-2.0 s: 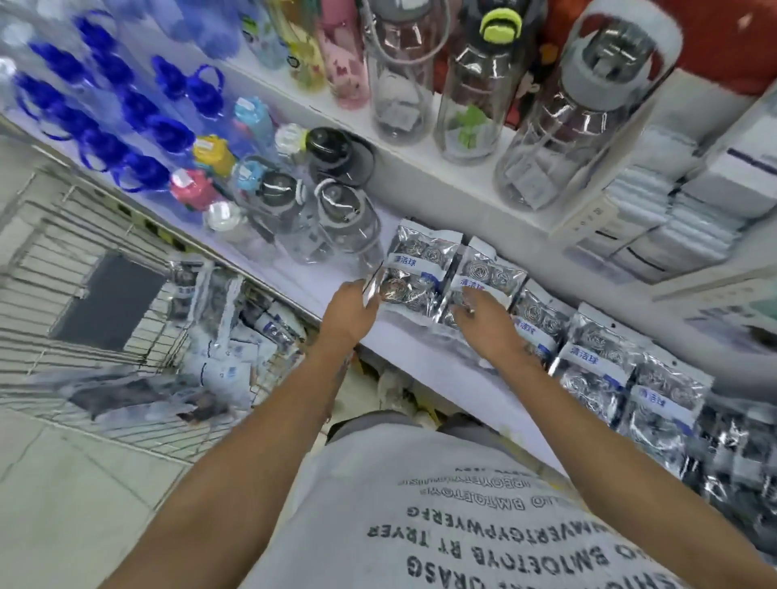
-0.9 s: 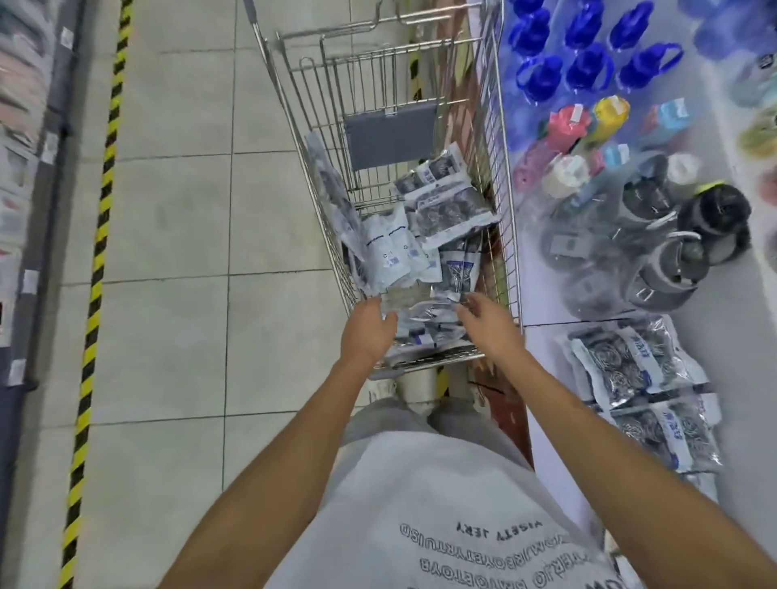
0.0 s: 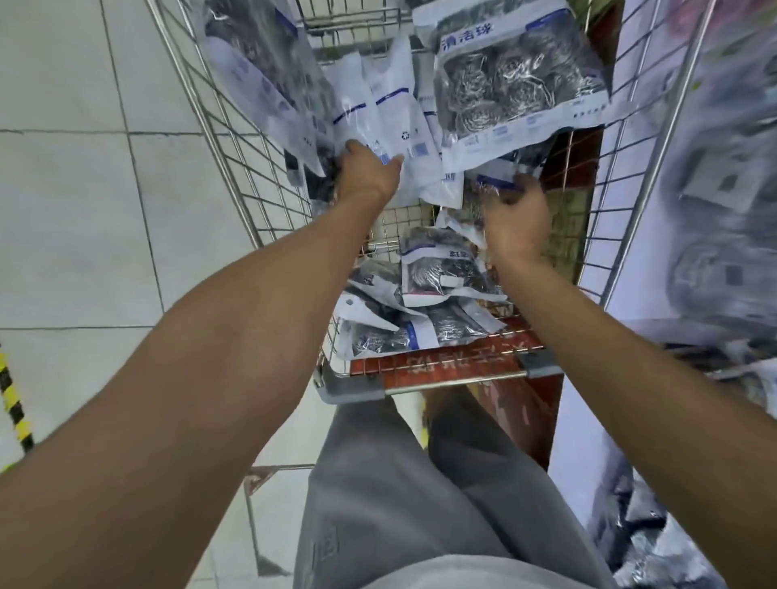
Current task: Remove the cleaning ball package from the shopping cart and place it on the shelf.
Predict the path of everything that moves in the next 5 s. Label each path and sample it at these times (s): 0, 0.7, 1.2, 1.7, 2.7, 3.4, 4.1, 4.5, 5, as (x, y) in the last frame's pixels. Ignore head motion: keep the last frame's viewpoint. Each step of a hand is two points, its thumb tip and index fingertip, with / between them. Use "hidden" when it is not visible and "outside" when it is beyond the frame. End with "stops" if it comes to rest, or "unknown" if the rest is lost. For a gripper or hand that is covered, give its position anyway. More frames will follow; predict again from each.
small cleaning ball package: (356, 121) (358, 119) (379, 171) (409, 285) outside outside (725, 586) (714, 572) (711, 566)
small cleaning ball package: (507, 176) (491, 180) (506, 207) (548, 315) outside outside outside outside outside
left hand: (398, 153)/(355, 152) (392, 172)/(347, 139) (385, 194)/(377, 167) (354, 372)/(402, 267) outside outside outside outside/(750, 576) outside
right hand: (493, 193)/(506, 181) (475, 183)/(494, 178) (509, 205)/(534, 194) (589, 351)/(604, 333) outside outside outside outside outside

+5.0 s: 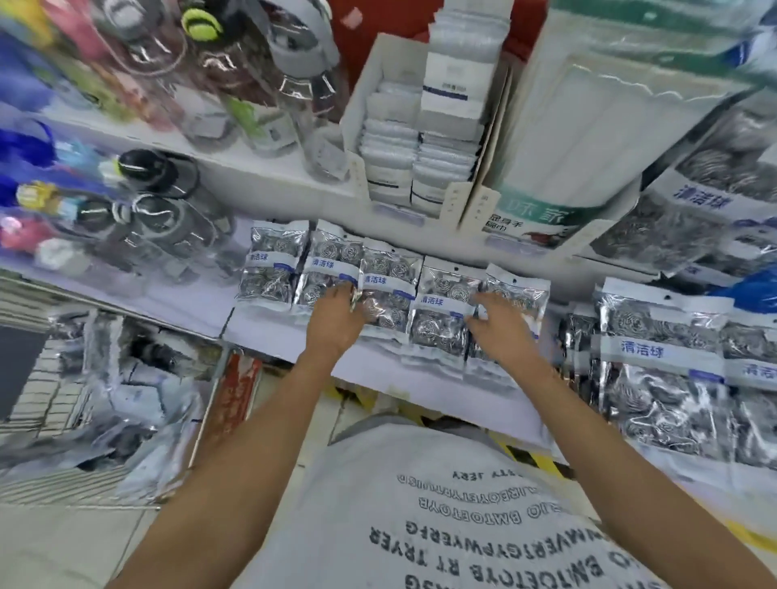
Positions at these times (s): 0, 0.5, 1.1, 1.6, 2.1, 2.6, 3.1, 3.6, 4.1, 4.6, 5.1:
large cleaning ball package: (54, 451) (54, 451) (54, 451) (54, 451) (54, 451) (45, 451) (54, 454) (34, 458) (1, 484) (86, 471) (293, 500)
large cleaning ball package: (107, 350) (107, 350) (107, 350) (107, 350) (107, 350) (101, 356) (104, 368) (47, 358) (35, 406) (162, 444) (431, 543)
left hand: (358, 305)/(351, 294) (254, 419)/(234, 403) (93, 540)/(77, 535) (12, 496)/(6, 504) outside outside (11, 450)/outside outside outside (56, 544)/(62, 494) (294, 586)/(282, 520)
right hand: (466, 318)/(471, 298) (331, 367)/(326, 334) (170, 445)/(163, 431) (63, 379)/(86, 355) (51, 353)/(73, 339) (93, 354)/(110, 323) (89, 364)/(111, 345) (10, 355)/(60, 328) (38, 395)/(54, 380) (183, 444)/(186, 420) (453, 565)/(464, 530)

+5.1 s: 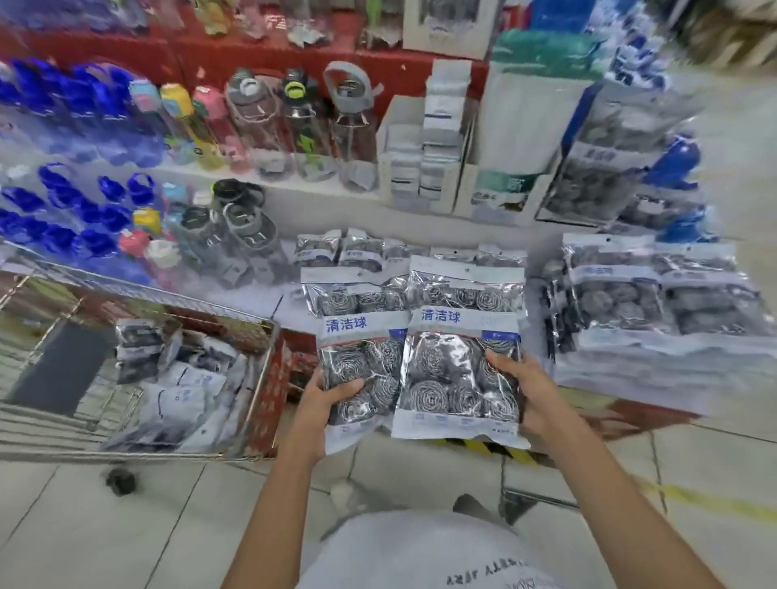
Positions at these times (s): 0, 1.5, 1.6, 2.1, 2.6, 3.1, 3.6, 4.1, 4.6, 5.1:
large cleaning ball package: (359, 355) (618, 275) (620, 276) (614, 278) (619, 277) (618, 268) (618, 268) (618, 268) hidden hidden
large cleaning ball package: (464, 352) (772, 266) (762, 265) (739, 273) (742, 275) (763, 268) (763, 268) hidden hidden hidden
left hand: (370, 393)/(351, 373) (654, 272)/(590, 269) (657, 273)/(591, 267) (633, 271)/(586, 259) (626, 276)/(593, 261) (619, 272)/(585, 269) (585, 353)/(559, 359) (465, 464)/(433, 471) (308, 438)/(289, 449) (183, 409)/(170, 422)
right hand: (482, 360)/(486, 350) outside/(775, 265) (773, 271)/(765, 266) (739, 279)/(751, 271) (750, 282)/(759, 268) (730, 273)/(728, 250) (638, 308)/(610, 283) (504, 359)/(473, 338) (355, 360)/(339, 347) (211, 332)/(203, 325)

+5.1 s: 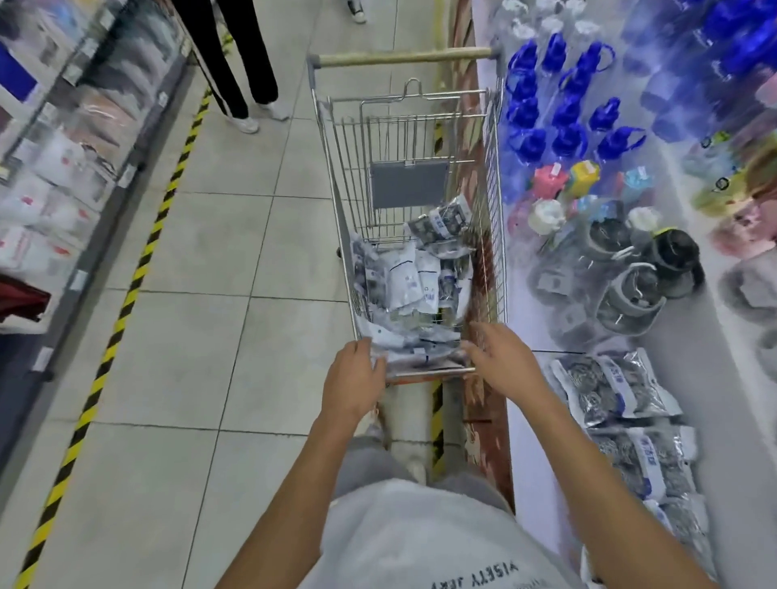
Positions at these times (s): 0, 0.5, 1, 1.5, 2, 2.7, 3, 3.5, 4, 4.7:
small cleaning ball package: (375, 279) (375, 279) (375, 279) (374, 279) (376, 275) (401, 245) (422, 266) (526, 388) (579, 431) (631, 394)
small cleaning ball package: (449, 250) (449, 250) (449, 250) (438, 252) (437, 247) (457, 248) (484, 305) (569, 481) (628, 561) (648, 480)
left hand: (380, 353)/(368, 339) (381, 274)/(371, 271) (383, 275)/(375, 276) (379, 281)/(370, 278) (376, 271)/(374, 272) (398, 230)/(392, 244) (432, 259)/(422, 257) (529, 404)/(529, 386) (580, 458)/(580, 438) (635, 407)/(637, 389)
right hand: (466, 343)/(474, 324) (449, 247)/(460, 255) (441, 231)/(452, 237) (435, 243)/(453, 248) (429, 242)/(438, 247) (446, 239)/(460, 242) (484, 287)/(493, 300) (579, 485)/(579, 484) (663, 584)/(659, 584) (677, 476)/(678, 510)

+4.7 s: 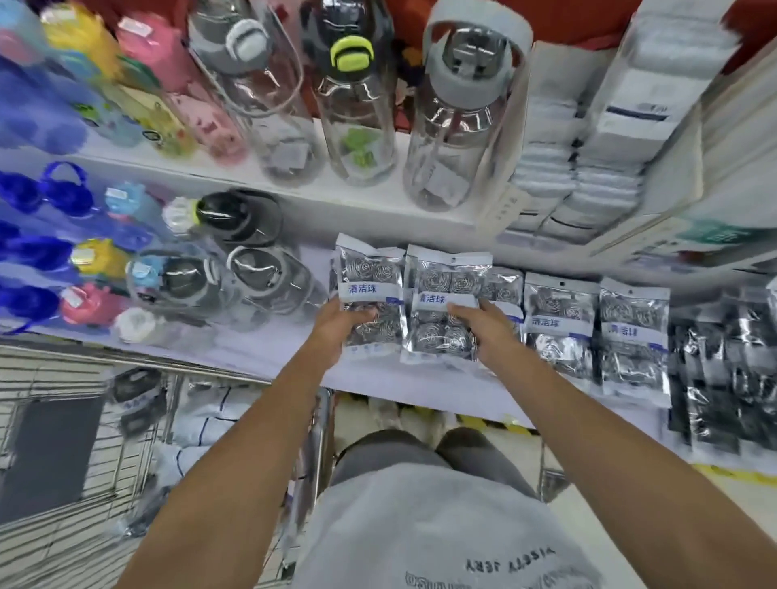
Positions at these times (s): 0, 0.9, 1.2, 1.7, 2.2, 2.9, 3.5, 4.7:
small cleaning ball package: (182, 461) (182, 461) (182, 461) (182, 461) (182, 461) (182, 461) (173, 467) (152, 579)
small cleaning ball package: (227, 405) (227, 405) (227, 405) (227, 405) (227, 405) (227, 405) (225, 401) (216, 489)
left hand: (380, 316)/(365, 297) (362, 311)/(344, 293) (334, 349)/(318, 334) (281, 538)/(251, 529) outside (184, 511)/(184, 514) (195, 442)/(188, 480) (181, 562)/(191, 545)
right hand: (444, 300)/(470, 294) (444, 308)/(466, 297) (427, 328)/(425, 306) (328, 463)/(310, 428) (235, 530)/(228, 490) (192, 454)/(202, 422) (229, 416)/(233, 394) (205, 504)/(233, 458)

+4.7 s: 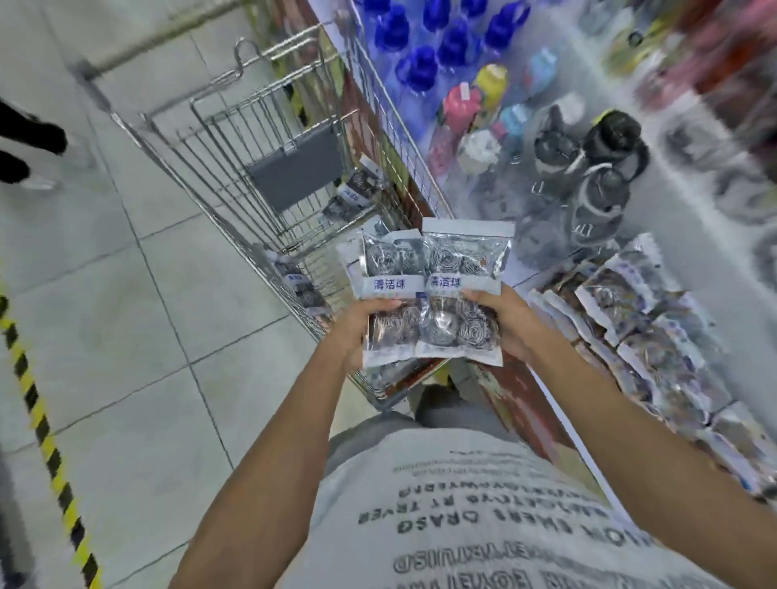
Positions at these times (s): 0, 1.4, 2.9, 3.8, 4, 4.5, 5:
small cleaning ball package: (393, 298) (721, 534) (752, 416) (736, 423) (736, 423) hidden hidden
small cleaning ball package: (464, 291) outside (775, 465) outside outside hidden hidden
left hand: (404, 309)/(400, 307) (717, 543)/(714, 514) (733, 403)/(718, 377) (492, 454)/(464, 435) (429, 438)/(405, 418) (368, 335)/(345, 329) (328, 274)/(313, 281)
right hand: (455, 292)/(462, 287) outside outside (592, 444)/(583, 424) (522, 417)/(511, 393) (441, 313)/(443, 296) (400, 250)/(404, 238)

